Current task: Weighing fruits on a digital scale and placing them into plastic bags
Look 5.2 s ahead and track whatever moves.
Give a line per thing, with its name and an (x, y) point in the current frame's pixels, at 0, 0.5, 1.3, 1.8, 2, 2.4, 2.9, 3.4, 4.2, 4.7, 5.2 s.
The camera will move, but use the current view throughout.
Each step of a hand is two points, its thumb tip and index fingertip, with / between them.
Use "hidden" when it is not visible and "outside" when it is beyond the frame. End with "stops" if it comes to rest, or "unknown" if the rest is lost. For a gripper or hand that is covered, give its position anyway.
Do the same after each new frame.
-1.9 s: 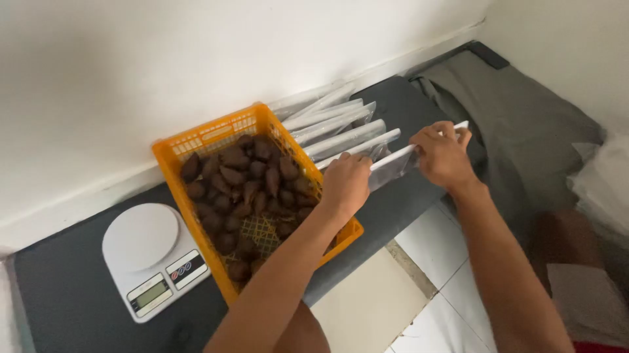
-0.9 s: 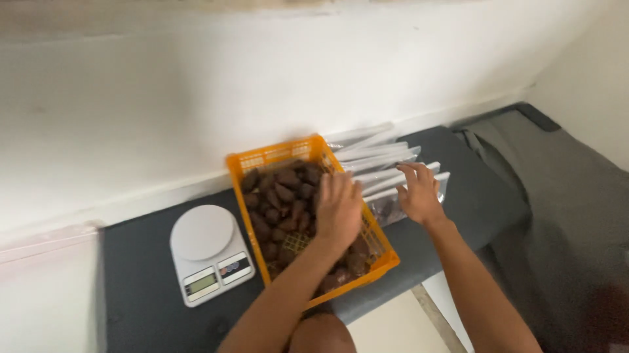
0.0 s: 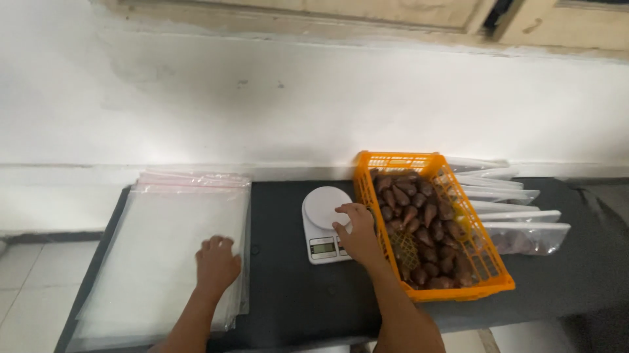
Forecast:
brown salak fruit: hidden hidden hidden hidden hidden hidden hidden hidden (440, 231) (437, 222) (403, 229)
left hand: (236, 256)/(231, 241) (253, 262)/(243, 248) (257, 254)/(254, 233) (270, 263)/(269, 240) (271, 266)/(271, 244) (267, 267)/(268, 243) (267, 265)/(267, 243) (265, 267)/(266, 244) (273, 265)/(275, 246) (286, 268)/(288, 247) (307, 274)/(308, 253)
right hand: (336, 223)/(336, 212) (361, 202)/(365, 191) (422, 228)/(430, 223) (438, 249)/(451, 242) (436, 250)/(447, 243) (433, 253)/(445, 248) (443, 267)/(440, 250) (442, 269)/(439, 249) (456, 221)/(439, 221) (451, 218)/(440, 210) (421, 218)/(401, 218)

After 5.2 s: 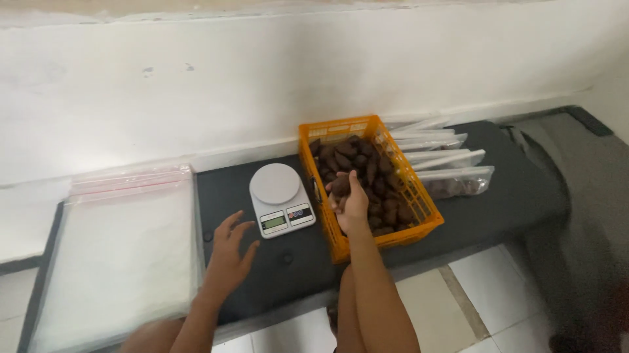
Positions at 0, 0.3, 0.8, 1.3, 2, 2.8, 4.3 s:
brown salak fruit: (341, 185) (297, 196) (299, 188) (264, 198) (265, 176) (271, 161) (271, 161)
left hand: (256, 243)/(253, 224) (261, 244)/(259, 227) (265, 243)/(265, 232) (263, 200)/(258, 191) (271, 184)/(261, 171) (276, 167)/(264, 159) (239, 224)/(241, 220)
right hand: (354, 172)/(338, 176) (303, 190)/(294, 187) (302, 190)/(301, 178) (270, 209)/(264, 190) (313, 173)/(309, 163) (366, 165)/(364, 159) (336, 189)/(345, 175)

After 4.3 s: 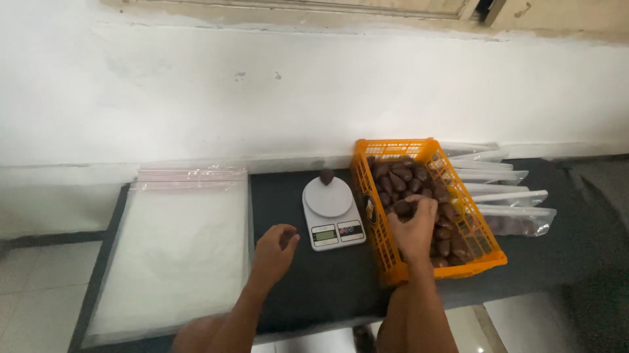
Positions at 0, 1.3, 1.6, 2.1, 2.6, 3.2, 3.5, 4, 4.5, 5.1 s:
brown salak fruit: (403, 208) (311, 229) (309, 231) (345, 186) (343, 181) stops
brown salak fruit: hidden hidden hidden hidden hidden hidden hidden (427, 218) (349, 199) (319, 224)
left hand: (296, 236)/(296, 231) (307, 233)/(299, 223) (313, 236)/(305, 224) (291, 218)/(292, 215) (286, 220)/(283, 211) (285, 213)/(286, 235) (280, 219)/(279, 218) (284, 223)/(283, 221) (285, 225)/(289, 216) (321, 234)/(312, 220)
right hand: (397, 213)/(408, 200) (318, 240)/(319, 228) (320, 245)/(314, 220) (336, 192)/(351, 182) (335, 190)/(352, 178) (430, 163)/(441, 157) (431, 240)/(448, 241) (422, 224)/(435, 221) (359, 203)/(352, 192) (328, 230)/(325, 217)

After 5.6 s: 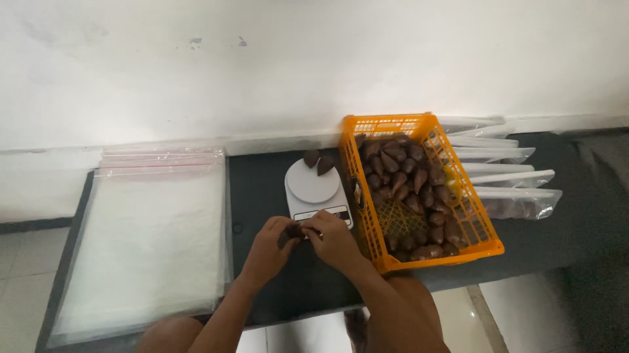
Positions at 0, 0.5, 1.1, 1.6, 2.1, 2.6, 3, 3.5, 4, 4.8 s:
brown salak fruit: (294, 230) (287, 233) (286, 230) (295, 180) (292, 172) (296, 166) stops
brown salak fruit: hidden hidden hidden hidden hidden hidden hidden hidden (401, 219) (301, 225)
left hand: (297, 240)/(297, 224) (292, 242)/(289, 224) (284, 239)/(288, 223) (293, 193)/(297, 181) (293, 178)/(291, 167) (297, 172)/(292, 161) (298, 178)/(293, 181) (257, 217)/(258, 221) (241, 220)/(244, 218) (297, 228)/(299, 221)
right hand: (303, 230)/(302, 226) (323, 213)/(321, 211) (417, 194)/(417, 191) (419, 195)/(418, 193) (417, 192)/(415, 190) (419, 192)/(417, 190) (408, 194)/(403, 188) (391, 239)/(390, 244) (399, 227)/(403, 224) (303, 238)/(296, 222)

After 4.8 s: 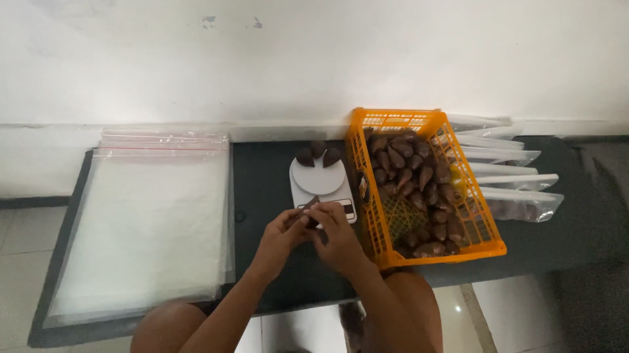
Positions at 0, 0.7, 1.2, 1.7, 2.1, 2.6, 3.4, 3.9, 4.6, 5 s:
brown salak fruit: (310, 214) (298, 211) (307, 186) (313, 179) (309, 175) (306, 175) stops
left hand: (306, 217)/(307, 210) (290, 217)/(285, 197) (280, 211)/(278, 197) (278, 210)/(277, 197) (277, 210)/(277, 198) (278, 209)/(278, 198) (277, 209)/(279, 196) (279, 209)/(278, 197) (263, 209)/(264, 200) (267, 214)/(263, 199)
right hand: (312, 227)/(306, 211) (313, 215)/(311, 212) (320, 197)/(314, 205) (325, 187)/(323, 190) (317, 191)/(323, 176) (319, 195)/(312, 179) (320, 196)/(312, 180) (321, 201)/(314, 179) (431, 191)/(443, 183) (416, 226)/(424, 214)

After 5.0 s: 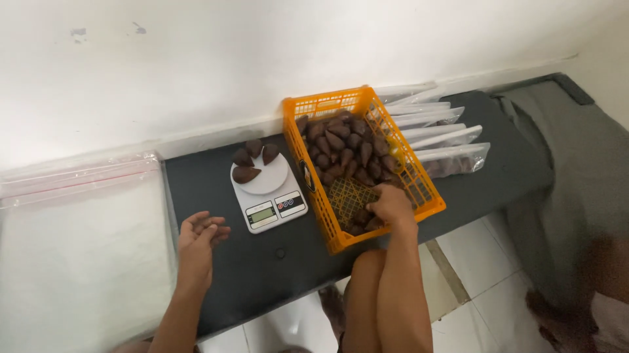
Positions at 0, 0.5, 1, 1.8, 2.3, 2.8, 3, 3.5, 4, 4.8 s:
brown salak fruit: hidden (354, 219) (338, 171) (244, 223) (238, 227) (251, 197) (269, 185) (274, 175) (268, 175) (269, 187)
left hand: (213, 229)/(206, 215) (203, 230)/(195, 217) (210, 231)/(206, 217) (239, 230)/(235, 217) (227, 223)/(225, 224) (226, 226)/(229, 221) (220, 227)/(223, 219) (212, 223)/(215, 217) (168, 219)/(181, 219) (166, 256)/(167, 258)
right hand: (367, 205)/(373, 192) (353, 228)/(354, 212) (349, 175)/(349, 156) (261, 213)/(249, 208) (238, 242)/(238, 212) (251, 207)/(256, 186) (271, 190)/(275, 174) (279, 184)/(279, 166) (281, 187)/(281, 168) (296, 204)/(299, 228)

